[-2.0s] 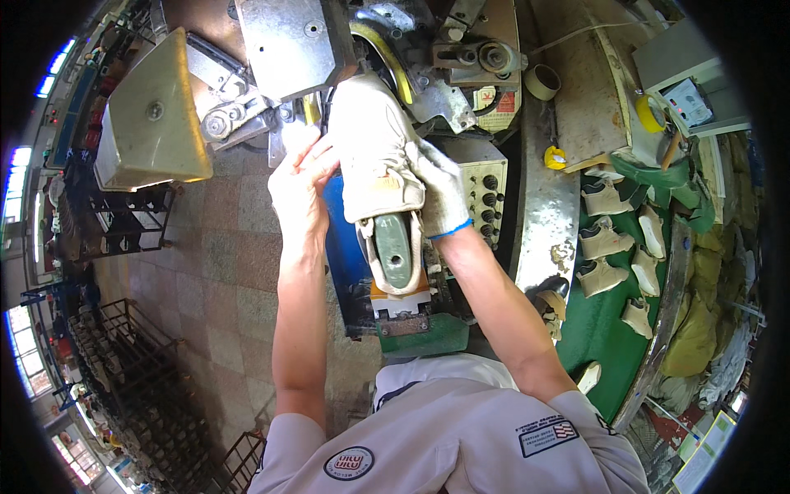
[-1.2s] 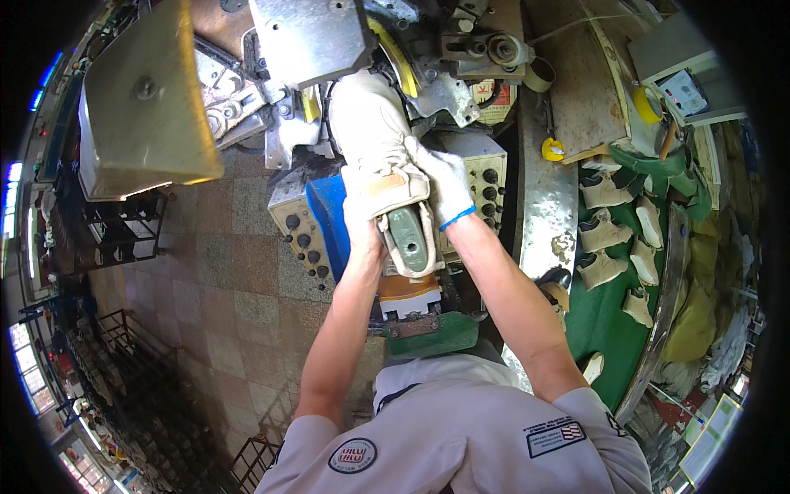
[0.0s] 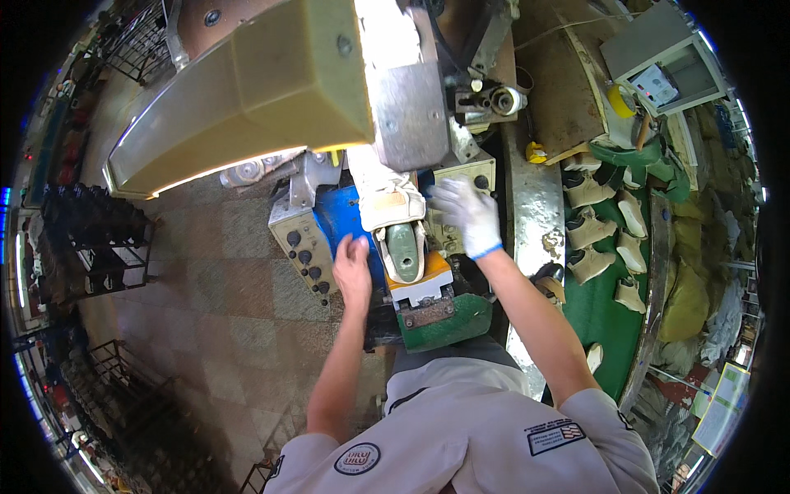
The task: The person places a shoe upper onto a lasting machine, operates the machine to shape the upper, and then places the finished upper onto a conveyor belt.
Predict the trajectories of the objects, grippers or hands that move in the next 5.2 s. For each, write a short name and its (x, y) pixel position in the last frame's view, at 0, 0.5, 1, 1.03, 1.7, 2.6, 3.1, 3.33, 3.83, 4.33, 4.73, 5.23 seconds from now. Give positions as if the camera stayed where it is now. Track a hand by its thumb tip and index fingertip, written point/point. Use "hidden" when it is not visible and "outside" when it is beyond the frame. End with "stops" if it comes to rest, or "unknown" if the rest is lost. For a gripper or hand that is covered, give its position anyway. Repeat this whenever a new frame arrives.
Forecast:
beige laced shoe on last: hidden (375, 267) (321, 298) (339, 282) (600, 331) stops
beige laced shoe on last: (391, 204) (391, 204) (391, 204) (391, 204) (381, 184) hidden hidden hidden hidden hidden (383, 260) (406, 274)
beige laced shoe on last: (591, 264) (591, 264) (591, 264) (591, 264) (580, 263) (477, 231) (406, 183) (386, 184) (389, 178) (392, 188) stops
left hand: (366, 241)/(357, 239) (379, 274)/(371, 269) (444, 342)/(412, 306) (475, 332)/(441, 294) (343, 206)/(308, 190) (435, 206)/(430, 200) (346, 178)/(325, 161) (350, 186)/(352, 179) (352, 187)/(371, 183) (400, 276)/(391, 266) (394, 283)/(382, 276) (441, 321)/(426, 301)
right hand: (459, 177)/(440, 186) (509, 227)/(488, 222) (494, 322)/(459, 273) (503, 316)/(472, 270) (583, 261)/(585, 271) (499, 211)/(478, 204) (412, 174)/(409, 146) (410, 158)/(396, 155) (407, 156)/(393, 160) (529, 229)/(517, 219) (529, 236)/(514, 228) (491, 277)/(451, 250)

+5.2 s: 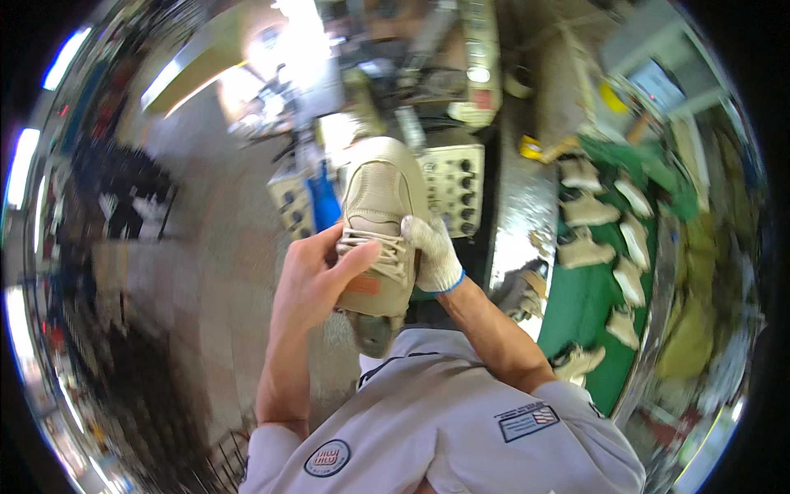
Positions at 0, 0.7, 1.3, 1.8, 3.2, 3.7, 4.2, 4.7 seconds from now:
beige laced shoe on last: (378, 241) (574, 344) stops
beige laced shoe on last: (355, 117) (306, 165) (364, 208) (364, 208) hidden hidden (361, 242) (353, 231)
beige laced shoe on last: (585, 251) (585, 251) (551, 243) (407, 186) (359, 144) (363, 148) (365, 139) (365, 139)
left hand: (359, 245)/(358, 234) (304, 165)/(287, 154) (344, 200)/(346, 189) (368, 157)/(370, 152) (354, 160)/(365, 156) (335, 179)/(348, 181) (373, 254)/(367, 256) (370, 280)/(358, 247)
right hand: (418, 218)/(395, 198) (583, 271)/(583, 282) (568, 238)/(551, 224) (431, 165)/(425, 155) (386, 134)/(377, 143) (406, 140)/(397, 150) (483, 190)/(474, 189) (455, 242)/(439, 203)

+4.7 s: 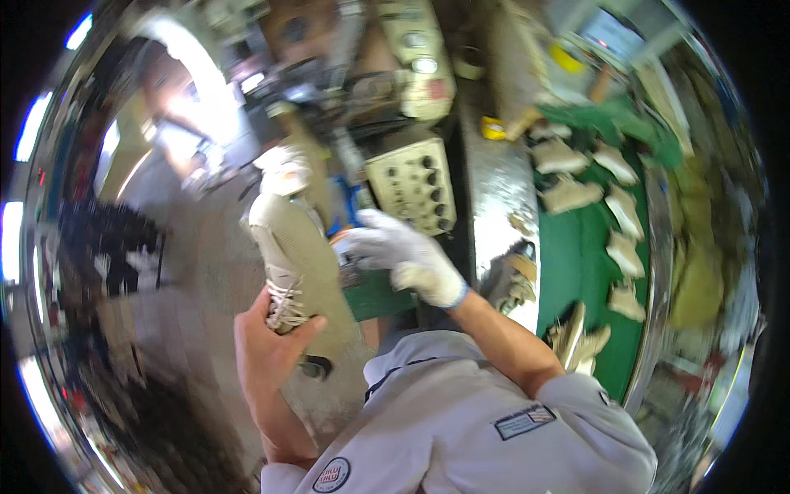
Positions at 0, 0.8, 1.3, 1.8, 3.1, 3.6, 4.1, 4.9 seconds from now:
beige laced shoe on last: (296, 272) (577, 298) stops
beige laced shoe on last: (290, 161) hidden hidden hidden hidden (331, 254) (292, 299) (564, 290)
beige laced shoe on last: (625, 300) (625, 291) (614, 270) (418, 211) (293, 180) (298, 175) (298, 175) (278, 203)
left hand: (312, 322)/(298, 290) (267, 220)/(249, 225) (268, 234)/(261, 242) (373, 177)/(379, 179) (279, 184)/(286, 174) (346, 268)/(336, 270) (301, 309)/(292, 297) (285, 205)/(255, 191)
right hand: (388, 267)/(368, 226) (619, 281)/(614, 290) (620, 287)/(613, 271) (446, 190)/(427, 178) (307, 147)/(305, 156) (450, 204)/(439, 201) (429, 216)/(419, 210) (577, 252)/(568, 253)

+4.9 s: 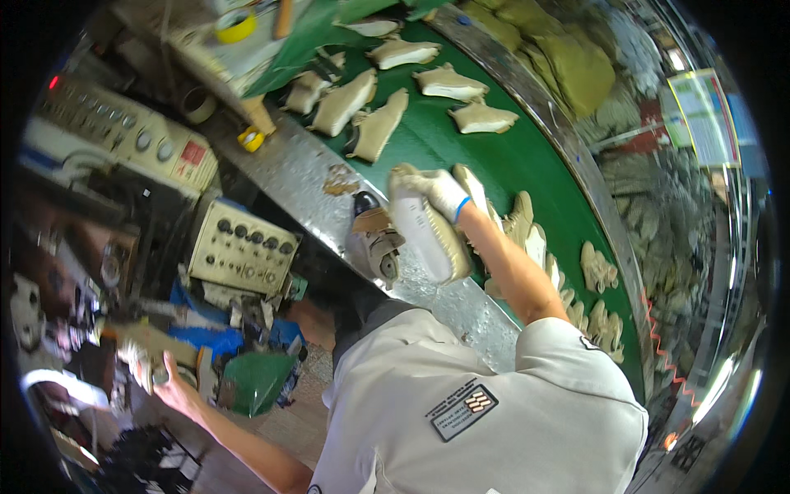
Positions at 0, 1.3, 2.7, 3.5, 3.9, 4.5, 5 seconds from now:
beige laced shoe on last: (427, 226) (474, 213) stops
beige laced shoe on last: (158, 358) hidden hidden (245, 389) (261, 317) (433, 193) (433, 193)
beige laced shoe on last: (379, 126) (230, 297) (148, 347) (147, 362) (147, 362) (148, 378) (149, 388)
beige laced shoe on last: (483, 117) (483, 117) (483, 117) (483, 117) (483, 117) (483, 117) (461, 123)
left hand: (162, 358)/(142, 362) (183, 309)/(185, 300) (166, 348)/(167, 332) (246, 415)/(242, 410) (209, 389)/(214, 382) (152, 360)/(143, 364) (154, 373)/(142, 379)
right hand: (408, 183)/(408, 186) (216, 280)/(213, 280) (149, 310)/(157, 310) (235, 279)/(234, 276) (234, 277)/(222, 285) (461, 131)/(470, 141) (469, 132)/(458, 128)

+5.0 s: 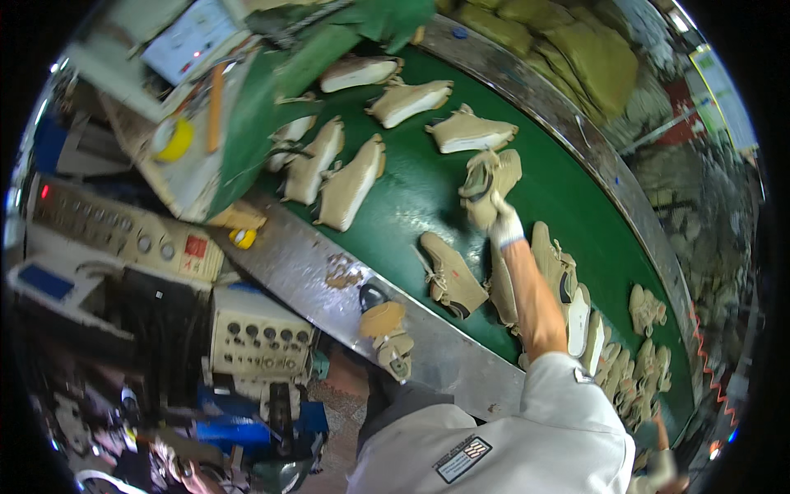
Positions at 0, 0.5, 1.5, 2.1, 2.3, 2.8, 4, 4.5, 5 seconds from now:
beige laced shoe on last: (185, 467) hidden hidden hidden hidden (277, 416) (406, 310) hidden hidden
beige laced shoe on last: (489, 185) (235, 421) (172, 457) (170, 456) (171, 459) (171, 459) (196, 451) (193, 456) hidden
beige laced shoe on last: (351, 183) (351, 183) (351, 183) (351, 183) (351, 183) (351, 183) (351, 183) (343, 198) (279, 297)
left hand: (190, 452)/(180, 453) (207, 430)/(207, 410) (187, 434)/(186, 424) (202, 422)/(205, 411) (211, 430)/(220, 418) (296, 418)/(299, 417) (206, 463)/(199, 472) (206, 459)/(201, 459) (216, 435)/(214, 428)
right hand: (501, 194)/(487, 185) (251, 381)/(243, 376) (181, 410)/(178, 401) (179, 404)/(187, 402) (196, 395)/(203, 394) (260, 380)/(258, 375) (410, 290)/(398, 295) (346, 192)/(366, 193) (301, 273)/(288, 276)

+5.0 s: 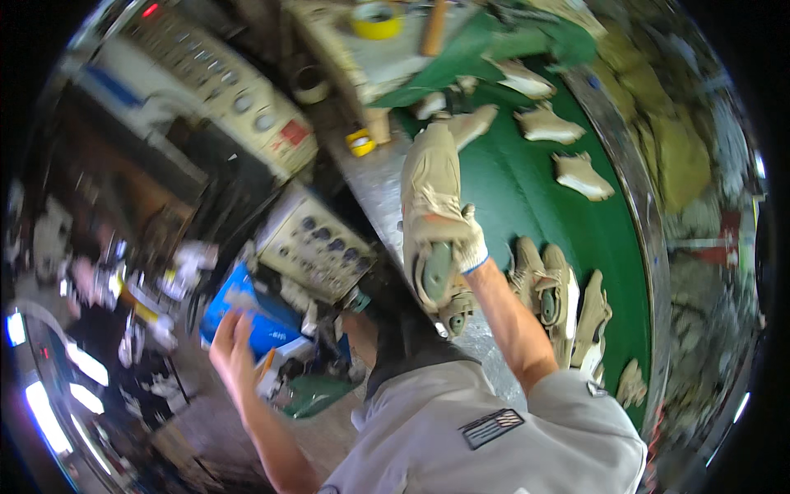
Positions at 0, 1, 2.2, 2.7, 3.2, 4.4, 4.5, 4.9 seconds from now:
beige laced shoe on last: hidden hidden (307, 358) (249, 422) (437, 294) (529, 290) stops
beige laced shoe on last: (432, 212) (201, 315) (203, 318) (203, 318) (203, 318) hidden hidden hidden
beige laced shoe on last: (581, 175) (581, 175) (581, 175) (581, 175) (581, 175) (568, 186) (560, 200) (319, 295)
left hand: (244, 319)/(239, 310) (189, 321)/(185, 309) (320, 369)/(308, 358) (245, 456)/(239, 435) (245, 373)/(231, 354) (203, 368)/(197, 371) (215, 330)/(211, 331) (270, 275)/(279, 259)
right hand: (453, 205)/(428, 199) (196, 285)/(198, 275) (350, 276)/(343, 272) (290, 357)/(284, 331) (482, 282)/(470, 274) (572, 193)/(566, 185) (566, 215)/(551, 197) (338, 264)/(317, 254)

